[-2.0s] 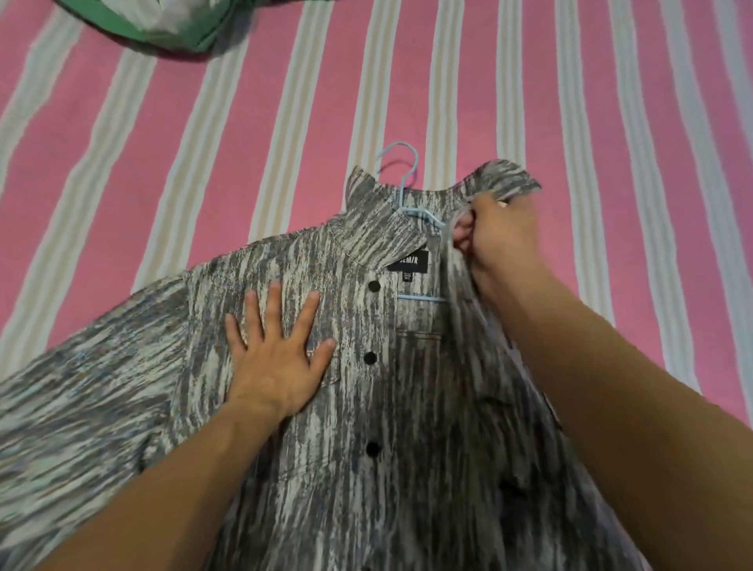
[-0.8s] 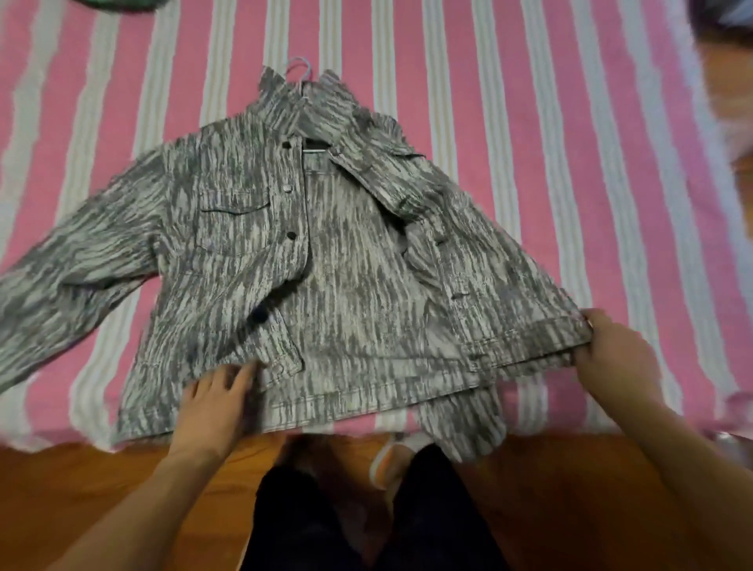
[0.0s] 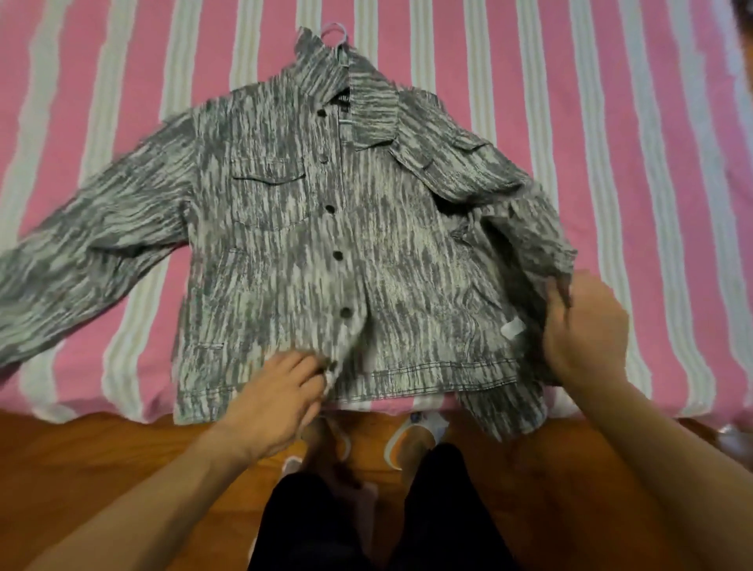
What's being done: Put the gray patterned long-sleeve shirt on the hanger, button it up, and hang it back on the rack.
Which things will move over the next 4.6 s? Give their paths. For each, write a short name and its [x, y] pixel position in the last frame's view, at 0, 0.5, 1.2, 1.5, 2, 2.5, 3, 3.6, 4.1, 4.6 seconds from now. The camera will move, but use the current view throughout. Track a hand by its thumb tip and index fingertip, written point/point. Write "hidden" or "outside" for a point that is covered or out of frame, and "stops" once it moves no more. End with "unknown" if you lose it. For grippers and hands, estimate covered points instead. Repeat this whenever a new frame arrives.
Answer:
gray patterned long-sleeve shirt on a hanger: [341, 235] [331, 246] [350, 241] [350, 249] [354, 321] [355, 313] [352, 274] [354, 265] stops
left hand: [318, 397]/[313, 389] [245, 402]/[232, 362] [330, 397]/[323, 360] [195, 381]/[179, 382] [169, 454]/[176, 440] [333, 221]/[336, 218] [332, 201]/[336, 189] [351, 217]/[353, 200] [355, 208]/[355, 200] [346, 199]/[351, 207]
right hand: [552, 278]/[559, 302] [545, 372]/[560, 367] [540, 329]/[552, 322] [534, 366]/[529, 377] [536, 428]/[539, 436] [407, 226]/[416, 222] [397, 194]/[405, 207] [342, 229]/[365, 204] [381, 189]/[379, 195] [373, 188]/[373, 207]

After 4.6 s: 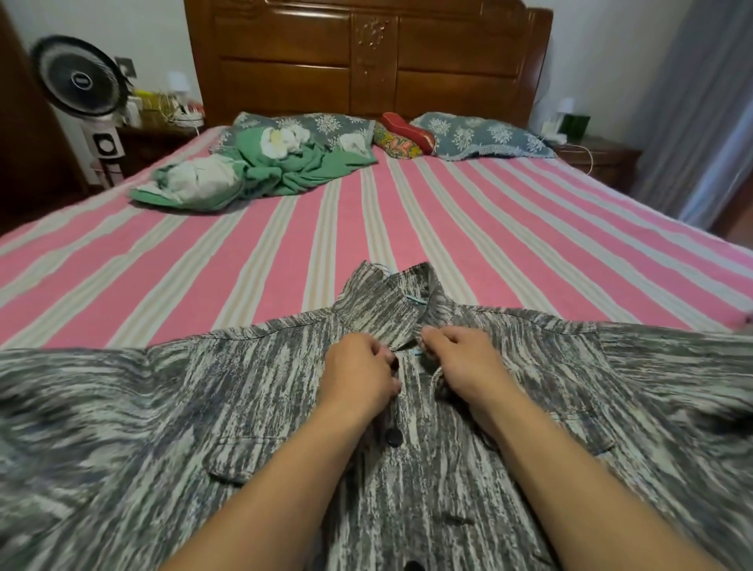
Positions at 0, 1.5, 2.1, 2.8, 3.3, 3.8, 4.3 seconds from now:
left hand: [382, 353]/[391, 364] [387, 369]/[404, 368] [396, 351]/[397, 364] [392, 372]/[385, 350] [398, 364]/[400, 362] [391, 360]/[383, 362] [391, 372]/[389, 357]
right hand: [422, 326]/[424, 359] [398, 372]/[379, 356] [416, 378]/[386, 352] [414, 374]/[401, 373] [402, 363]/[392, 340] [401, 367]/[402, 355] [390, 381]/[383, 378]

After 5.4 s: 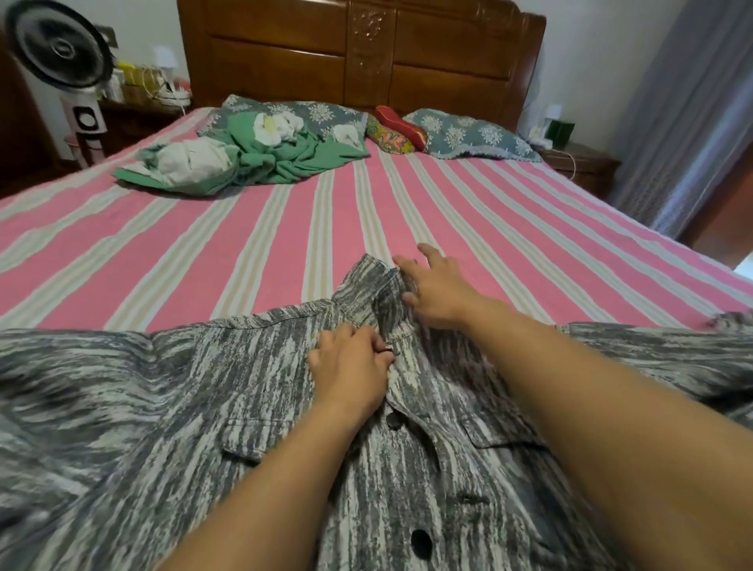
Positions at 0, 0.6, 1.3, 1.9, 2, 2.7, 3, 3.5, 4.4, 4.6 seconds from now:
gray patterned long-sleeve shirt on a hanger: [402, 453] [404, 469] [406, 502] [410, 506] [408, 505] [409, 502] [409, 504] [412, 498] [409, 494] [407, 493]
left hand: [393, 346]/[385, 345] [399, 360]/[377, 354] [406, 422]/[395, 408] [375, 406]/[398, 420] [391, 408]/[397, 420] [384, 410]/[397, 414] [394, 396]/[391, 418] [382, 415]/[389, 401] [382, 413]/[380, 398] [399, 411]/[383, 403]
right hand: [407, 296]/[397, 255] [399, 362]/[415, 361] [422, 411]/[422, 421] [422, 383]/[421, 401] [419, 405]/[420, 422] [418, 434]/[405, 418] [407, 444]/[396, 423] [442, 374]/[410, 357] [399, 406]/[412, 404] [401, 411]/[393, 412]

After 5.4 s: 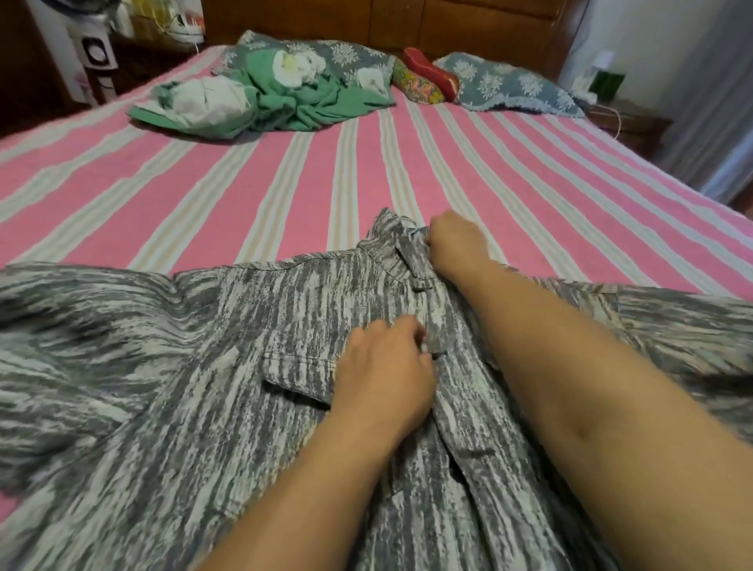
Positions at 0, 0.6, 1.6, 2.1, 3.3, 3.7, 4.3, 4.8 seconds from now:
gray patterned long-sleeve shirt on a hanger: [435, 418] [462, 507] [460, 524] [462, 526] [457, 516] [458, 508] [457, 519] outside
left hand: [428, 343]/[422, 328] [433, 449]/[422, 458] [441, 493]/[451, 492] [428, 502]/[452, 512] [445, 497]/[444, 478] [469, 508]/[448, 469] [434, 495]/[453, 444] outside
right hand: [445, 238]/[444, 234] [493, 522]/[482, 482] [449, 460]/[475, 483] [499, 499]/[470, 502] [484, 468]/[444, 454] [480, 463]/[456, 448] [468, 492]/[447, 466] outside

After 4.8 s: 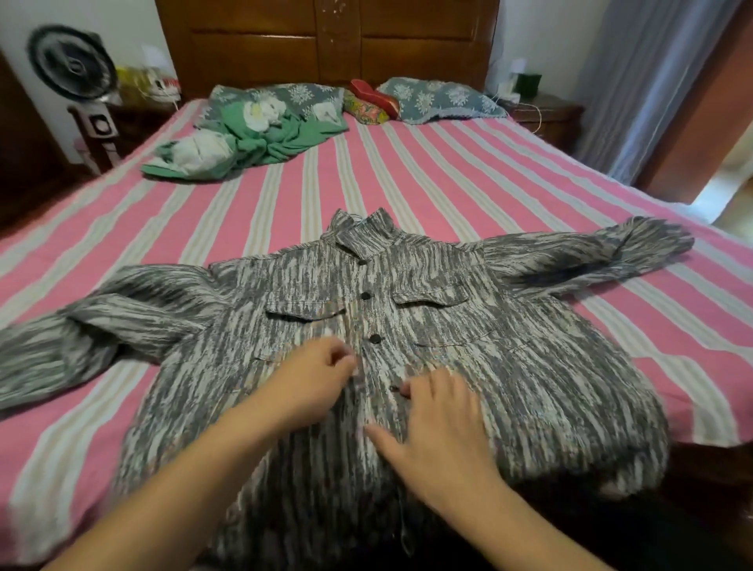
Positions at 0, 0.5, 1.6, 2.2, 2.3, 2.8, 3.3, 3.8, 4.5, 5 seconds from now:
left hand: [360, 355]/[358, 359] [394, 411]/[384, 369] [382, 403]/[391, 396] [385, 400]/[391, 403] [383, 399]/[390, 399] [383, 379]/[374, 401] [383, 379]/[365, 382] [386, 385]/[387, 373] [393, 386]/[385, 383] [369, 377]/[365, 374]
right hand: [365, 420]/[398, 391] [437, 407]/[408, 376] [436, 353]/[436, 350] [376, 382]/[404, 391] [382, 389]/[407, 393] [419, 421]/[388, 394] [399, 390]/[396, 381] [394, 397]/[403, 399] [412, 378]/[392, 360] [383, 384]/[398, 385]

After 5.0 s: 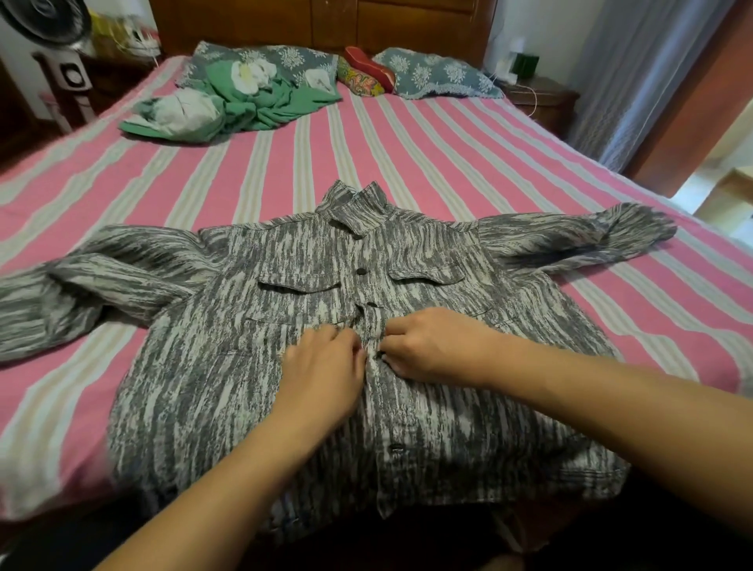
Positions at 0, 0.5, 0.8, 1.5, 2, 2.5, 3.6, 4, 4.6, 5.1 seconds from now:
gray patterned long-sleeve shirt on a hanger: [371, 324] [373, 349] [375, 348] [365, 344] [368, 357] [371, 346] [378, 316] [393, 314] [384, 323] [384, 321]
left hand: [366, 345]/[361, 342] [347, 474]/[350, 475] [349, 473]/[355, 437] [399, 479]/[403, 469] [403, 404]/[401, 406] [410, 493]/[419, 509] [374, 348]/[362, 341] [358, 257]/[350, 271] [421, 356]/[387, 355] [417, 355]/[395, 345]
right hand: [380, 351]/[394, 353] [375, 486]/[411, 453] [431, 470]/[423, 441] [469, 390]/[476, 359] [397, 426]/[420, 386] [413, 349]/[428, 351] [412, 331]/[422, 335] [420, 299]/[430, 306] [406, 328]/[414, 343] [400, 330]/[414, 339]

